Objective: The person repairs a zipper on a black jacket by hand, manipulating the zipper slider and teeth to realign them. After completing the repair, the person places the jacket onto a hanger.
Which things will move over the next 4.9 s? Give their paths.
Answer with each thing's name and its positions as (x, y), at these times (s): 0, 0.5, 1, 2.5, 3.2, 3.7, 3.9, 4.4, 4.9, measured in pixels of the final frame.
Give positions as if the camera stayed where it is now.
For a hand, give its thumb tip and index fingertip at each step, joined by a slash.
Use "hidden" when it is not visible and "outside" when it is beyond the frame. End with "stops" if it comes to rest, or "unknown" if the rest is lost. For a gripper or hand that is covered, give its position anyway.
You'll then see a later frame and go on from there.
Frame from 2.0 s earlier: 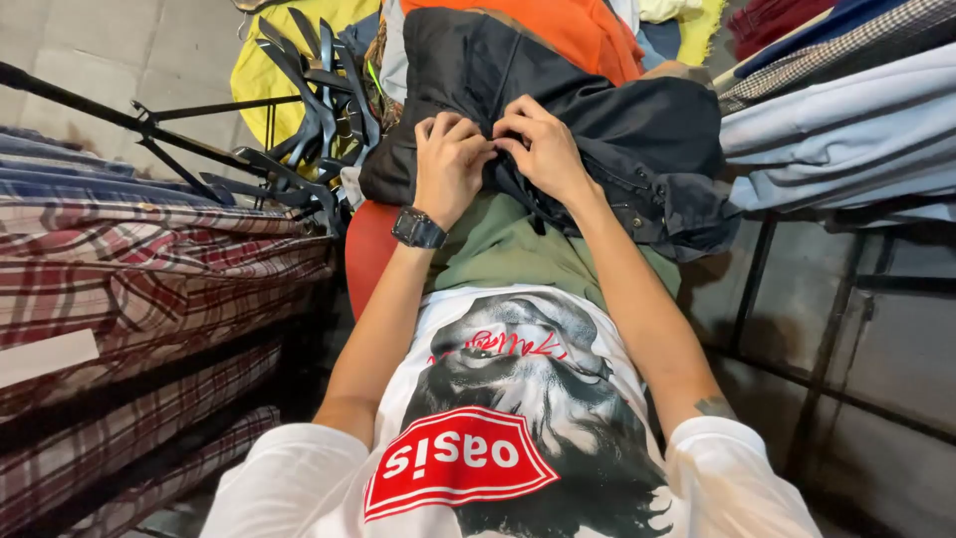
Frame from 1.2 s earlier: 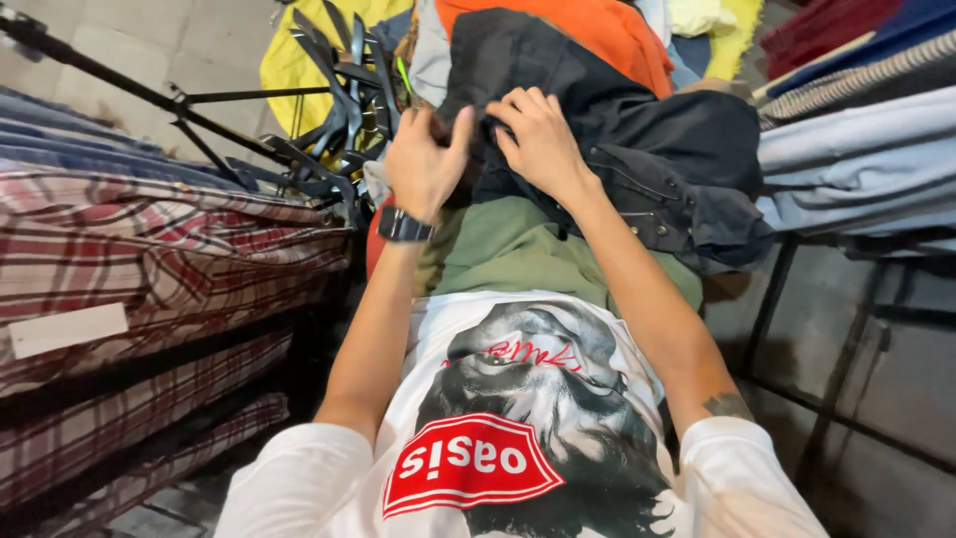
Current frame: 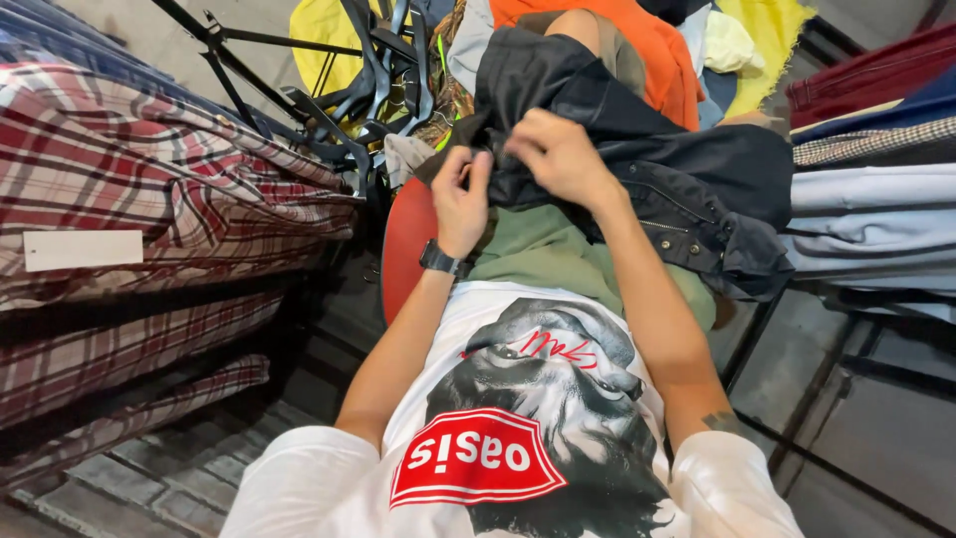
black zippered jacket: (620, 161) (629, 159) stops
left hand: (481, 155)/(481, 169) (450, 165)/(448, 139) (456, 137)/(465, 147) (479, 149)/(447, 92) (474, 143)/(469, 139) (470, 133)/(469, 136) (476, 133)/(476, 134) (478, 137)/(465, 140) (476, 132)/(467, 140)
right hand: (508, 140)/(518, 155) (523, 115)/(541, 147) (474, 134)/(476, 146) (486, 165)/(487, 154) (489, 157)/(481, 155) (490, 155)/(496, 166) (489, 153)/(500, 165) (484, 152)/(492, 163) (475, 159)/(485, 166)

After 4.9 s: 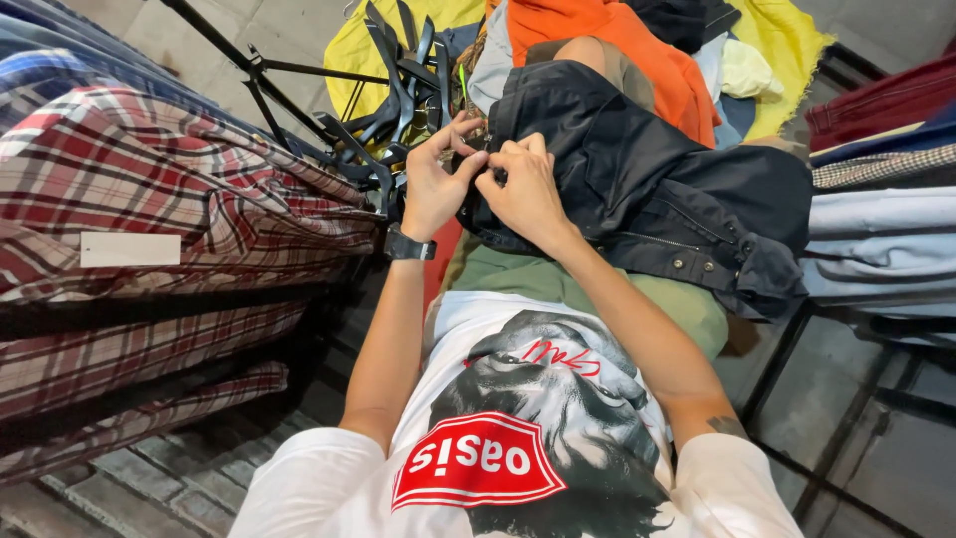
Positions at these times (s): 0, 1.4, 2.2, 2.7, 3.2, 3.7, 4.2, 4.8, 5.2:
black zippered jacket: (635, 182) (567, 157) (586, 150) (634, 175) (677, 206) (696, 226) (703, 237) (694, 232) (692, 229)
left hand: (484, 150)/(476, 158) (409, 185)/(407, 186) (444, 156)/(438, 163) (543, 167)/(532, 110) (570, 166)/(588, 108) (596, 194)/(612, 115) (607, 173)/(626, 114) (611, 149)/(617, 97) (603, 147)/(604, 100)
right hand: (485, 176)/(494, 183) (424, 197)/(448, 212) (457, 172)/(466, 190) (544, 170)/(537, 183) (586, 180)/(583, 166) (613, 181)/(610, 178) (619, 194)/(616, 190) (601, 184)/(601, 178) (600, 186)/(594, 184)

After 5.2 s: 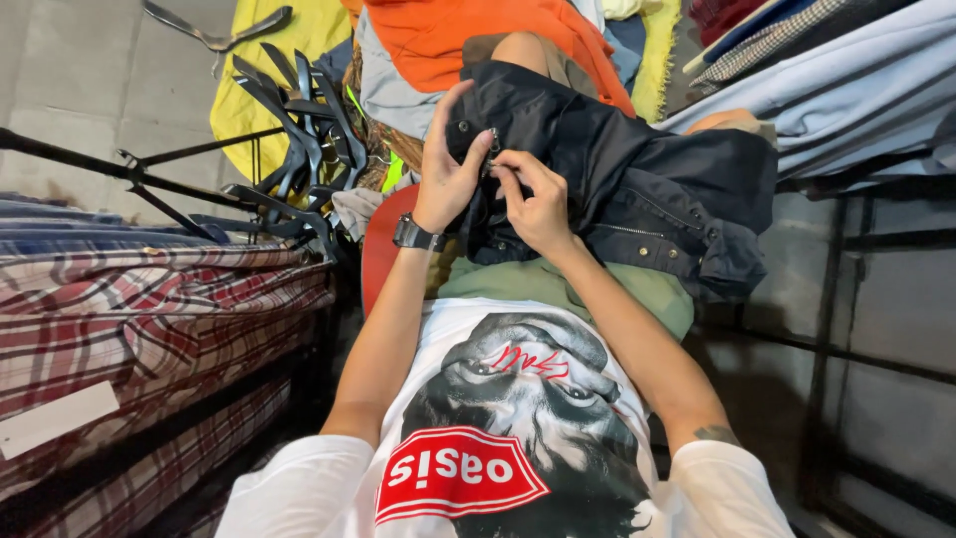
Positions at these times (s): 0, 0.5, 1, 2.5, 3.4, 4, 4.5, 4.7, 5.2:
black zippered jacket: (600, 176) (597, 177) (601, 177) (577, 162) stops
left hand: (487, 130)/(470, 84) (507, 196)/(481, 104) (502, 167)/(494, 133) (478, 179)/(472, 176) (476, 170)/(477, 175) (450, 156)/(448, 149) (413, 152)/(429, 171) (433, 158)/(442, 173) (437, 160)/(448, 169)
right hand: (500, 167)/(495, 167) (501, 154)/(500, 158) (503, 152)/(500, 150) (489, 164)/(480, 159) (484, 159)/(480, 162) (485, 168)/(479, 131) (539, 231)/(508, 190) (511, 187)/(498, 162) (488, 210)/(476, 200)

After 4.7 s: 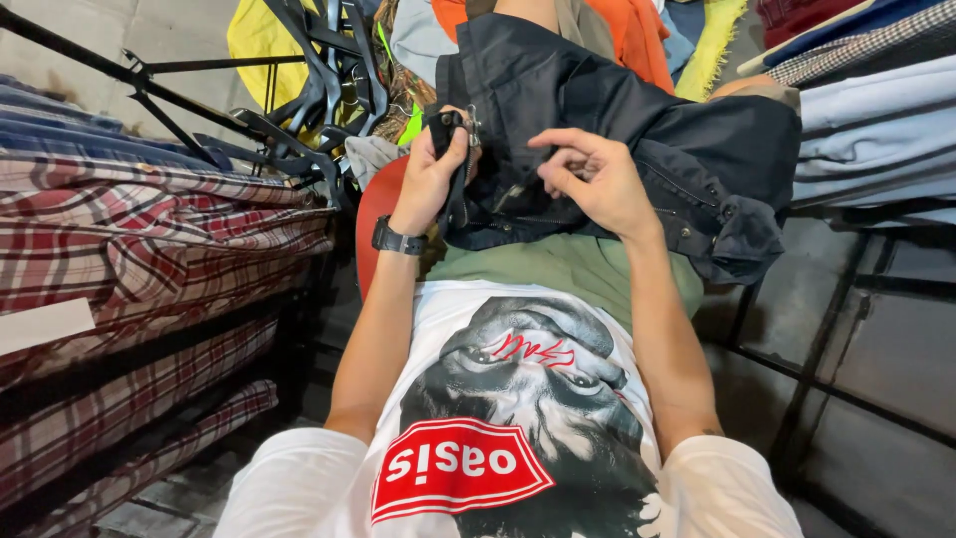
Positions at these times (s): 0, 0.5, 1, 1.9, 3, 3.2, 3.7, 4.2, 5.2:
black zippered jacket: (615, 146) (616, 150) (614, 149) (615, 149) (616, 161) (617, 160) (617, 158) (651, 184) (677, 274)
left hand: (464, 124)/(471, 141) (467, 126)/(477, 139) (470, 129)/(475, 147) (489, 145)/(492, 153) (509, 157)/(497, 190) (510, 160)/(500, 192) (503, 135)/(501, 160) (565, 148)/(548, 163) (626, 205)/(579, 217)
right hand: (541, 169)/(533, 140) (513, 190)/(502, 177) (494, 216)/(491, 203) (504, 161)/(501, 175) (526, 150)/(526, 180) (518, 149)/(528, 181) (513, 168)/(512, 176) (566, 158)/(559, 168) (623, 224)/(630, 222)

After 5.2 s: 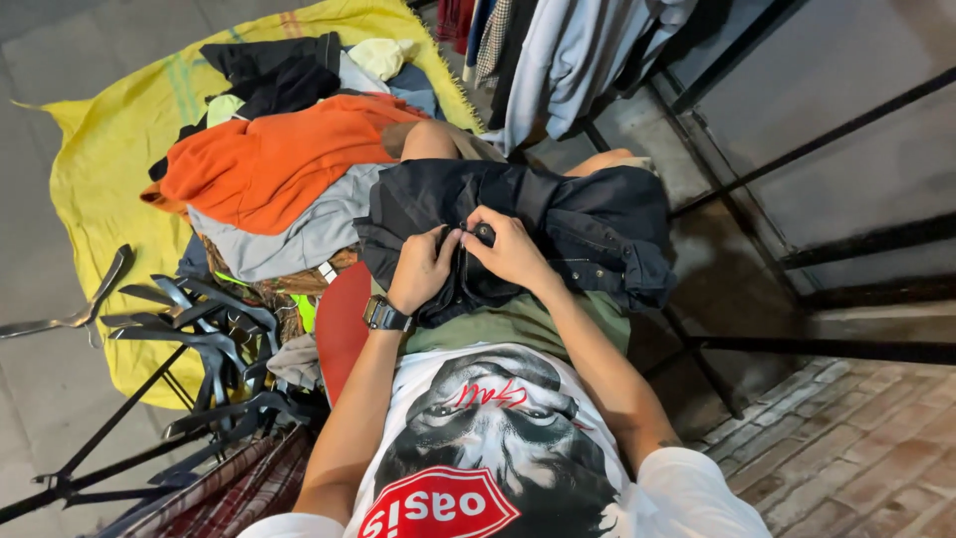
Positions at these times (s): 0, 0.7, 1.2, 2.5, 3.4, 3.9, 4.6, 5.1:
black zippered jacket: (530, 232) (533, 234) (530, 229) (489, 209) (455, 207) stops
left hand: (458, 226)/(440, 261) (457, 224)/(444, 254) (459, 237)/(449, 259) (428, 239)/(416, 248) (357, 246)/(377, 246) (351, 249)/(374, 257) (366, 246)/(378, 263) (364, 239)/(373, 257)
right hand: (467, 238)/(470, 232) (466, 244)/(466, 245) (464, 231)/(469, 245) (419, 230)/(423, 212) (392, 246)/(390, 253) (390, 258)/(392, 269) (387, 259)/(392, 267) (381, 244)/(385, 257)

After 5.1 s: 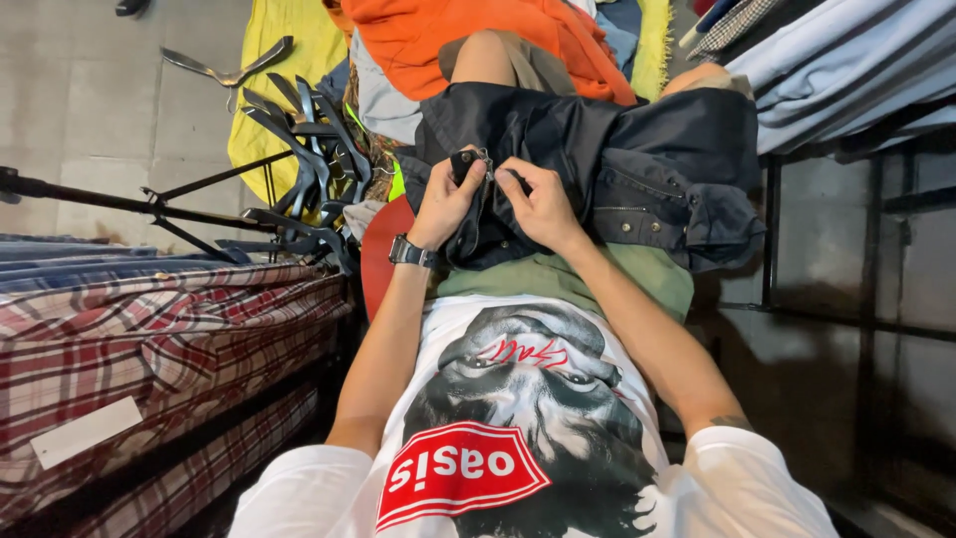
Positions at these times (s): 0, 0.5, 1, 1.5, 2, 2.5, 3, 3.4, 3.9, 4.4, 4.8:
left hand: (487, 157)/(485, 178) (479, 161)/(486, 177) (458, 154)/(477, 176) (471, 164)/(488, 190) (471, 162)/(488, 186) (487, 174)/(486, 189) (483, 165)/(480, 192) (481, 164)/(471, 191) (453, 159)/(447, 183) (471, 165)/(470, 189) (479, 172)/(477, 190)
right hand: (499, 171)/(495, 185) (497, 180)/(487, 185) (496, 189)/(491, 187) (499, 191)/(490, 197) (494, 191)/(490, 193) (500, 183)/(489, 187) (509, 167)/(496, 181) (496, 201)/(490, 177) (506, 183)/(496, 186) (491, 182)/(489, 192) (491, 186)/(489, 196)

